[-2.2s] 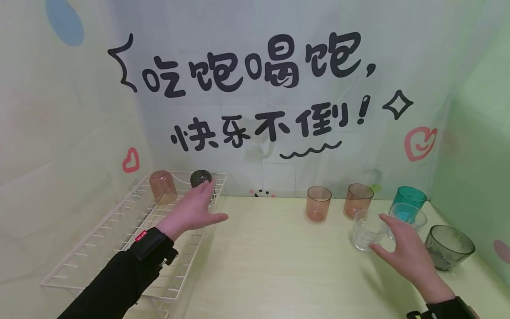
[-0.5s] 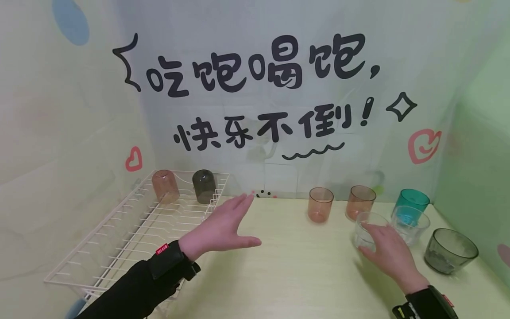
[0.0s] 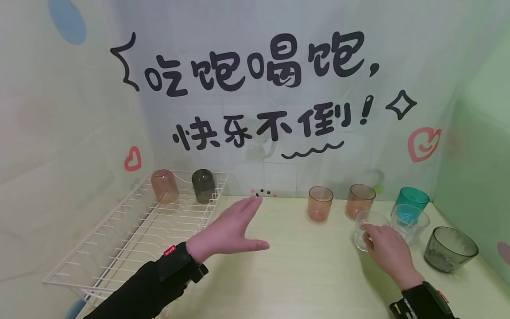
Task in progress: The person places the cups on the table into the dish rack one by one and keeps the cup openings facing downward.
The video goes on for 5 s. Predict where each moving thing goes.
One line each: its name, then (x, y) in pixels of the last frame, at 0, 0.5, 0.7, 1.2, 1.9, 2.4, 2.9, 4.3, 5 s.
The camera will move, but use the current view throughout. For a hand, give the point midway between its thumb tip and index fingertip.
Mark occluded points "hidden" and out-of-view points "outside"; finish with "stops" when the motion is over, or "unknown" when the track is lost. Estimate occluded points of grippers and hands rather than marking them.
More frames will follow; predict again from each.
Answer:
clear faceted glass: (369, 231) (369, 232) (366, 232) (355, 228) (342, 211) (335, 205) (331, 200) (310, 203) (309, 206)
left hand: (261, 218) (268, 217) (268, 216) (272, 218) (273, 215) (272, 210) (276, 205) (290, 200) (291, 204)
right hand: (356, 231) (357, 231) (356, 231) (351, 227) (344, 215) (344, 209) (340, 206) (323, 215) (320, 217)

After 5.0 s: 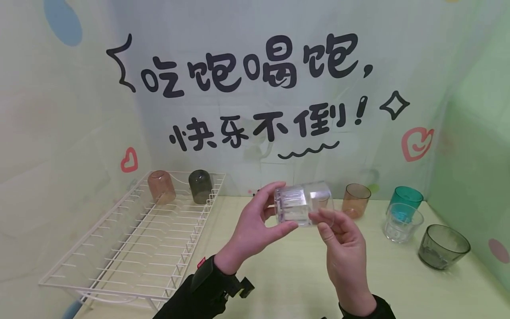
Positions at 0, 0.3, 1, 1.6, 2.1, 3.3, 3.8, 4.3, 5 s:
clear faceted glass: (304, 205) (303, 205) (300, 209) (286, 208) (266, 204) (223, 201) (205, 198) (187, 194) (176, 192)
left hand: (286, 203) (285, 203) (282, 206) (267, 206) (248, 203) (211, 199) (194, 196) (180, 194) (169, 188)
right hand: (315, 215) (315, 216) (319, 216) (326, 218) (333, 221) (344, 228) (348, 231) (354, 234) (360, 236)

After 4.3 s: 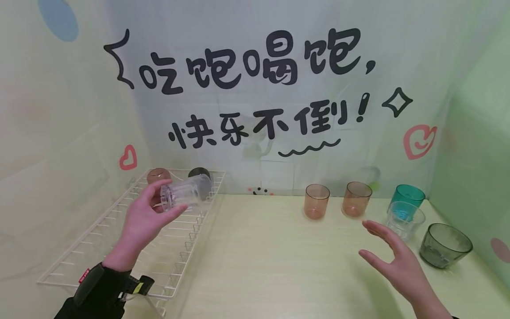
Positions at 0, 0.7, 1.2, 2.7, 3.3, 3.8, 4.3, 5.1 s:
clear faceted glass: (186, 193) (175, 191) (160, 190) (148, 202) stops
left hand: (178, 192) (168, 186) (163, 187) (153, 198) (149, 199) (150, 195) (152, 195) (150, 191)
right hand: (355, 234) (361, 236) (365, 237) (377, 240) (382, 239) (389, 233) (400, 222) (411, 219)

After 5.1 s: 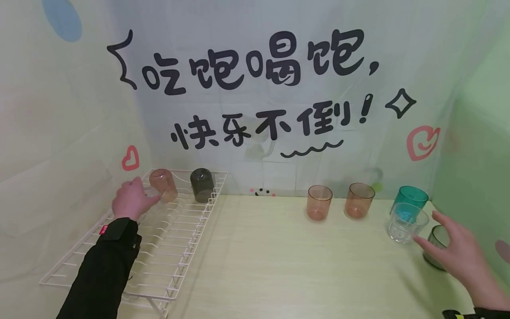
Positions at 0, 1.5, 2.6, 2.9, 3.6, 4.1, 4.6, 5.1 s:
smoky gray faceted glass: (447, 247) (447, 247) (447, 247) (449, 248) (445, 248) (420, 236) (395, 229) (374, 222)
left hand: (152, 191) (162, 195) (176, 195) (180, 196) (192, 196) (203, 196) (215, 197) (226, 197)
right hand: (415, 221) (422, 238) (420, 243) (424, 243) (424, 247) (401, 239) (381, 233) (363, 227)

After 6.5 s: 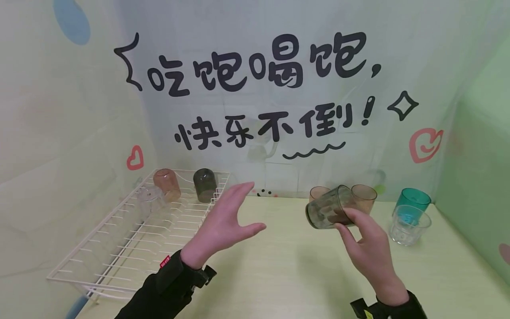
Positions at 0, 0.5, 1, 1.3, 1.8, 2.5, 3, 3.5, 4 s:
smoky gray faceted glass: (331, 208) (325, 207) (316, 209) (314, 210) (310, 214) (312, 214) (311, 215) (309, 214) (297, 211)
left hand: (256, 203) (266, 206) (278, 208) (285, 209) (291, 210) (295, 211) (294, 212) (291, 211) (281, 209)
right hand: (331, 218) (326, 218) (322, 218) (320, 220) (318, 224) stops

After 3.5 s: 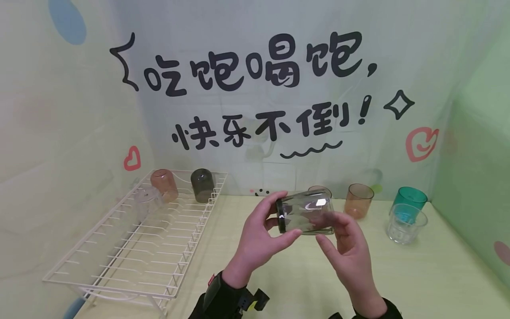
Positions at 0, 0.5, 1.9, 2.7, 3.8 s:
smoky gray faceted glass: (305, 213) (294, 210) (254, 200) (225, 194) (193, 184)
left hand: (288, 210) (278, 208) (240, 200) (214, 194) (188, 181)
right hand: (316, 222) (318, 223) (338, 223) (351, 225) (361, 225)

